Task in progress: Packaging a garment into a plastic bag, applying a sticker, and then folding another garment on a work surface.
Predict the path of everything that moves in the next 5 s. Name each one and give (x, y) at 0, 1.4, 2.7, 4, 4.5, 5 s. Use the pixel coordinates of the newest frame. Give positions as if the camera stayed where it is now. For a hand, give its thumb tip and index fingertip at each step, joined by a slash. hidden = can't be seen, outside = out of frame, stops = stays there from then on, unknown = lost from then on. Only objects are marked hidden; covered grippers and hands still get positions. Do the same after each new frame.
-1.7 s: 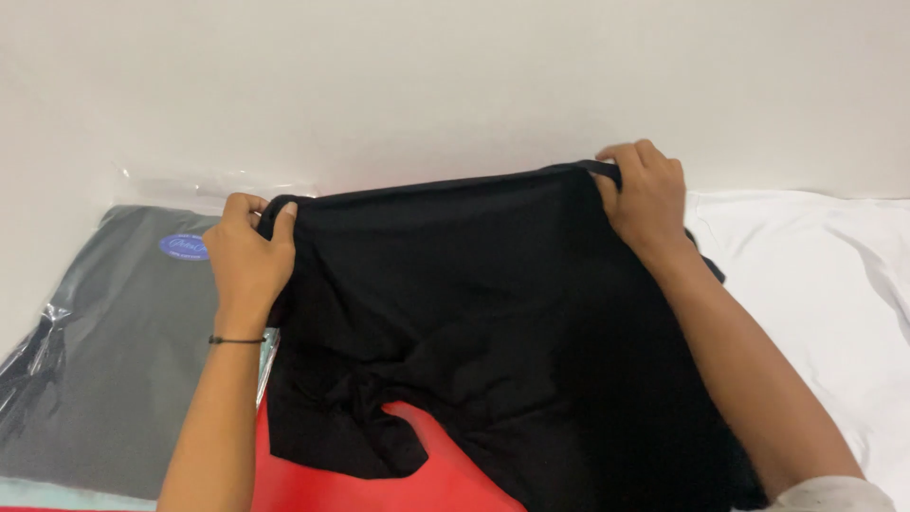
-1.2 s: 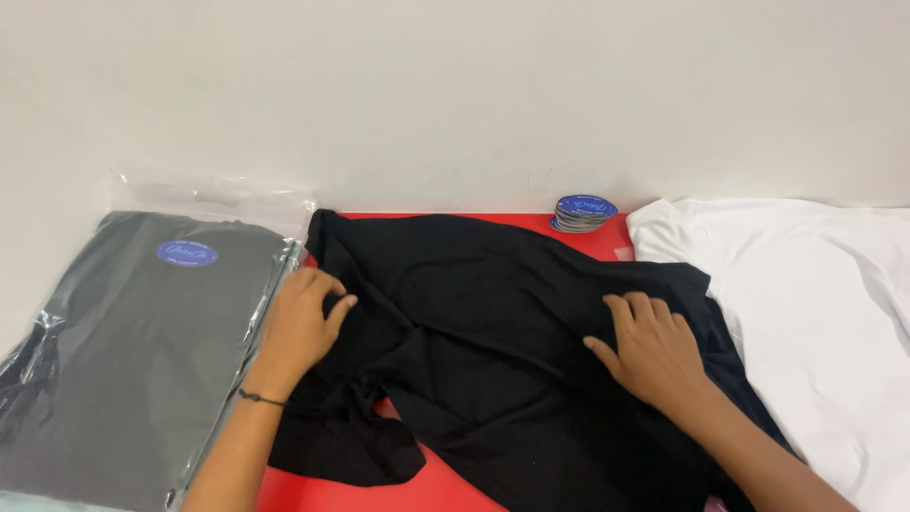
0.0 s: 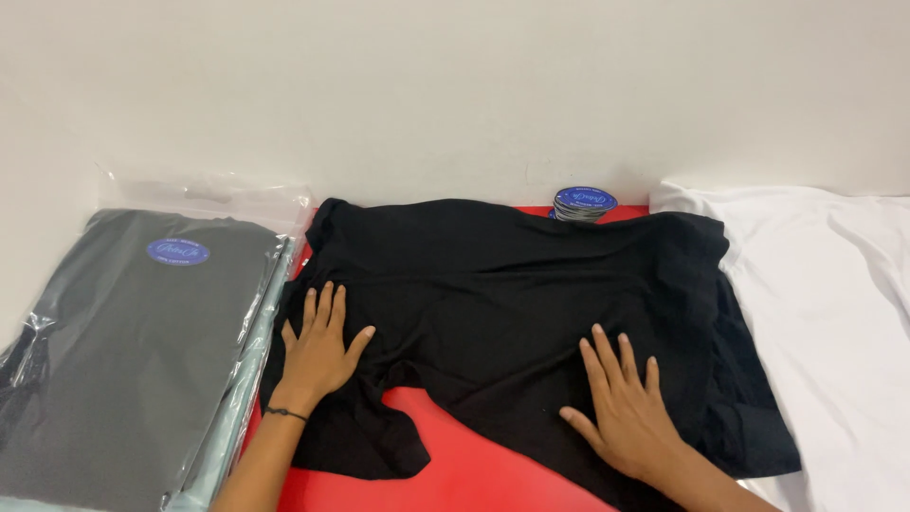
left hand: (370, 328)/(340, 288) (349, 360)/(336, 314) (313, 442)/(323, 432) (303, 365)/(294, 305) (277, 416)/(288, 403) (285, 376)/(325, 329)
right hand: (562, 411)/(584, 342) (635, 473)/(611, 406) (733, 472)/(721, 446) (698, 363)/(699, 337) (719, 365)/(717, 352) (710, 330)/(730, 315)

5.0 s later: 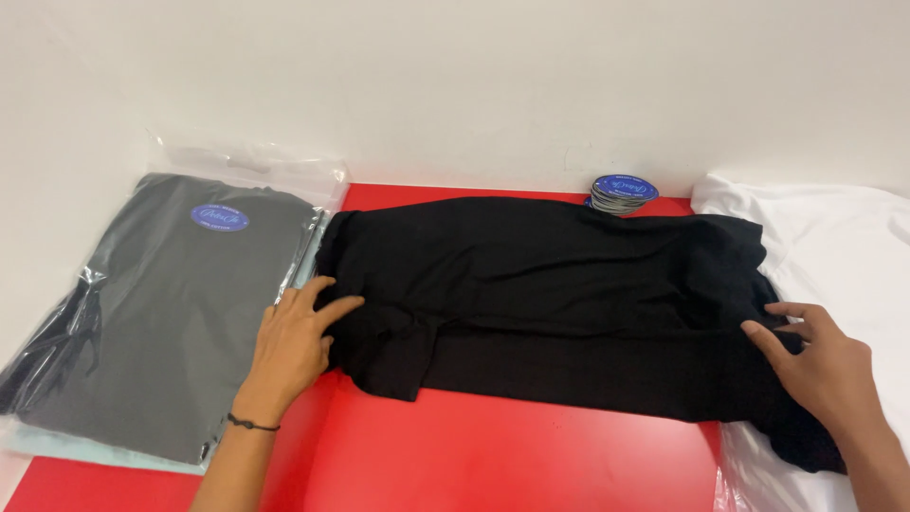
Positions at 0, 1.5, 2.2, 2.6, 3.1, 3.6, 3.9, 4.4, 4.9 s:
black T-shirt: (552, 306) (547, 306) (529, 308) (527, 300) (551, 298) (550, 308) (547, 299) (569, 317) (582, 320)
left hand: (318, 343)/(357, 300) (331, 312)/(309, 301) (742, 221)/(741, 203) (781, 214)/(773, 209) (816, 142)/(829, 139) (798, 217)/(804, 165) (761, 236)/(765, 203) (632, 221)/(638, 196) (458, 239)/(459, 219)
right hand: (750, 329)/(773, 315) (732, 353)/(769, 339) (751, 410)/(794, 390) (748, 409)/(768, 399) (800, 408)/(820, 406) (827, 391)/(840, 386) (840, 360)/(845, 360) (895, 368)/(855, 357) (840, 376)/(830, 373)

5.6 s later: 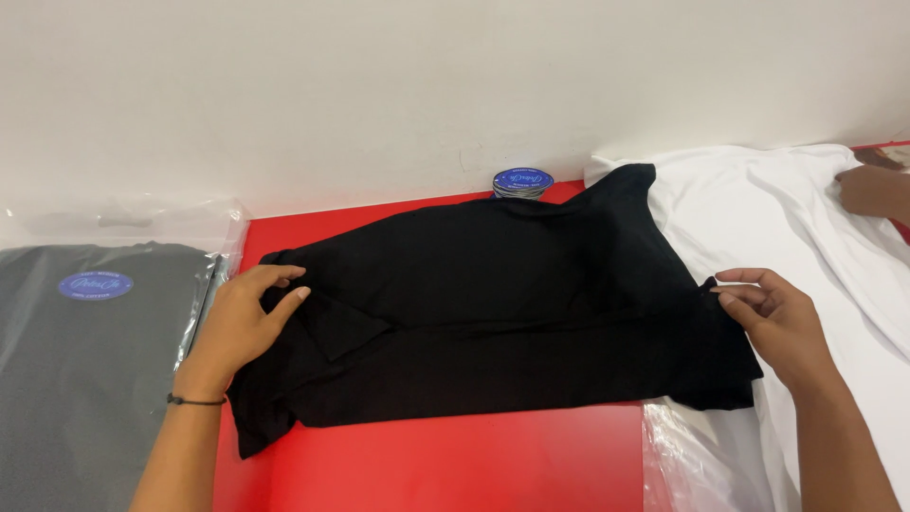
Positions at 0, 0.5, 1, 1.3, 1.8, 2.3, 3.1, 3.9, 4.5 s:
left hand: (302, 293)/(305, 272) (288, 309)/(283, 289) (299, 399)/(277, 346) (305, 376)/(263, 342) (252, 381)/(238, 394) (253, 373)/(223, 392) (325, 371)/(346, 350) (346, 300)/(344, 298) (387, 287)/(384, 248)
right hand: (722, 298)/(717, 282) (716, 296)/(730, 281) (696, 306)/(717, 301) (698, 309)/(723, 303) (710, 296)/(737, 299) (713, 299)/(736, 299) (699, 306)/(729, 291) (696, 310)/(721, 291) (701, 307)/(740, 274)

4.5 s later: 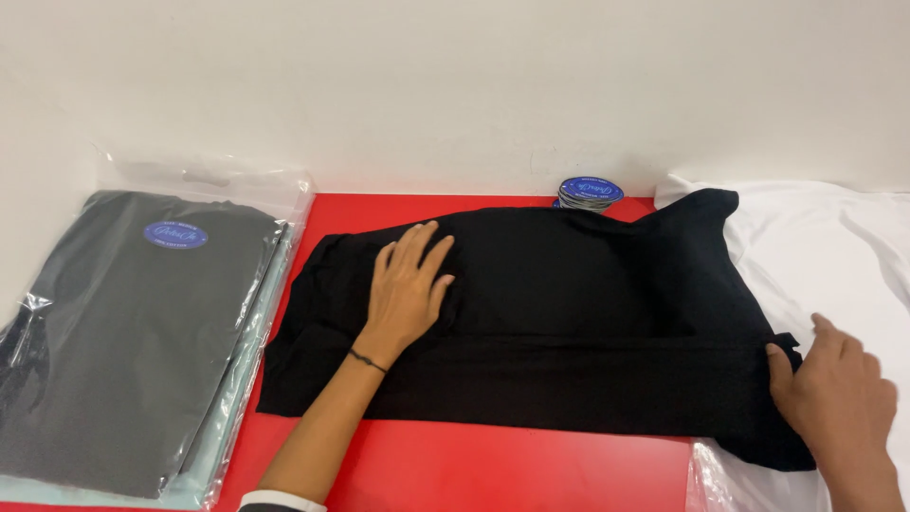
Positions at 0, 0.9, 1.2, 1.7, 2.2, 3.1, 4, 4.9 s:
left hand: (446, 277)/(449, 239) (315, 333)/(310, 297) (317, 332)/(313, 298) (408, 359)/(424, 332) (364, 373)/(360, 323) (434, 385)/(442, 339) (342, 367)/(322, 318) (340, 280)/(335, 255)
right hand: (771, 350)/(822, 322) (588, 405)/(592, 343) (669, 395)/(682, 332) (562, 403)/(558, 344) (608, 398)/(607, 337) (462, 406)/(453, 352) (737, 386)/(775, 341) (421, 294)/(434, 261)

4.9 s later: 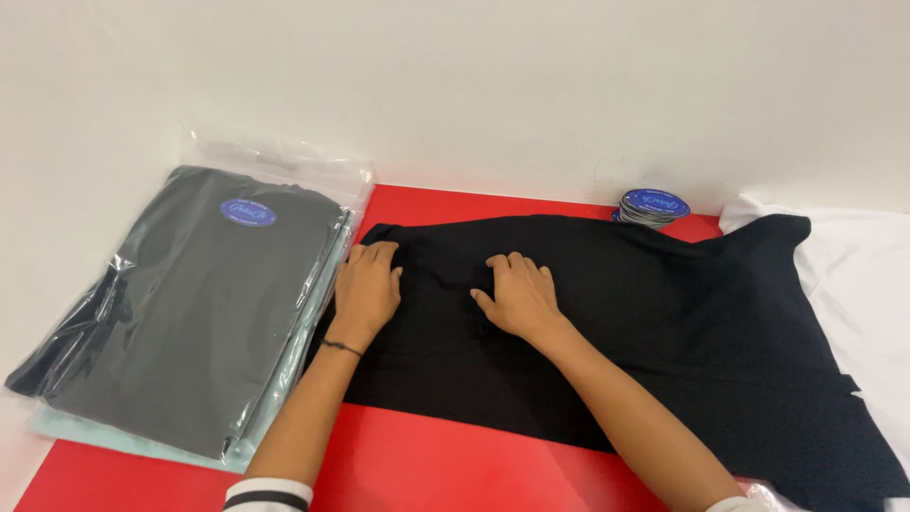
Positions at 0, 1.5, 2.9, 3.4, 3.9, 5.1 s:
left hand: (399, 271)/(395, 247) (350, 387)/(357, 386) (360, 392)/(351, 387) stops
right hand: (478, 293)/(492, 261) (461, 393)/(450, 401) (394, 382)/(401, 382) (395, 382)/(393, 363) (369, 331)/(369, 323) (415, 407)/(405, 380)

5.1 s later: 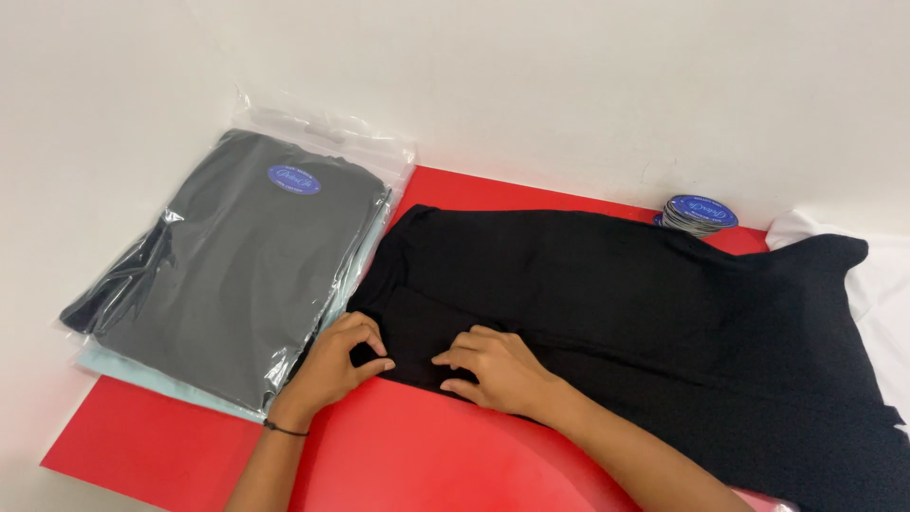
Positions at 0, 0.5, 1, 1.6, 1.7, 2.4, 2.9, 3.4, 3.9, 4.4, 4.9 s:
left hand: (393, 365)/(382, 358) (394, 365)/(383, 359) (394, 364)/(383, 359) (394, 364)/(382, 359) (394, 364)/(383, 358) (398, 365)/(383, 360) (442, 353)/(442, 307) (440, 353)/(440, 306) (443, 352)/(434, 298) (444, 277)/(444, 252) (432, 233)/(451, 194)
right hand: (443, 387)/(435, 360) (450, 373)/(456, 376) (452, 396)/(446, 371) (445, 405)/(461, 403) (447, 403)/(440, 378) (463, 404)/(441, 368) (469, 422)/(470, 352) (633, 413)/(642, 351) (731, 429)/(762, 365) (823, 326)/(845, 285) (782, 253)/(783, 232)

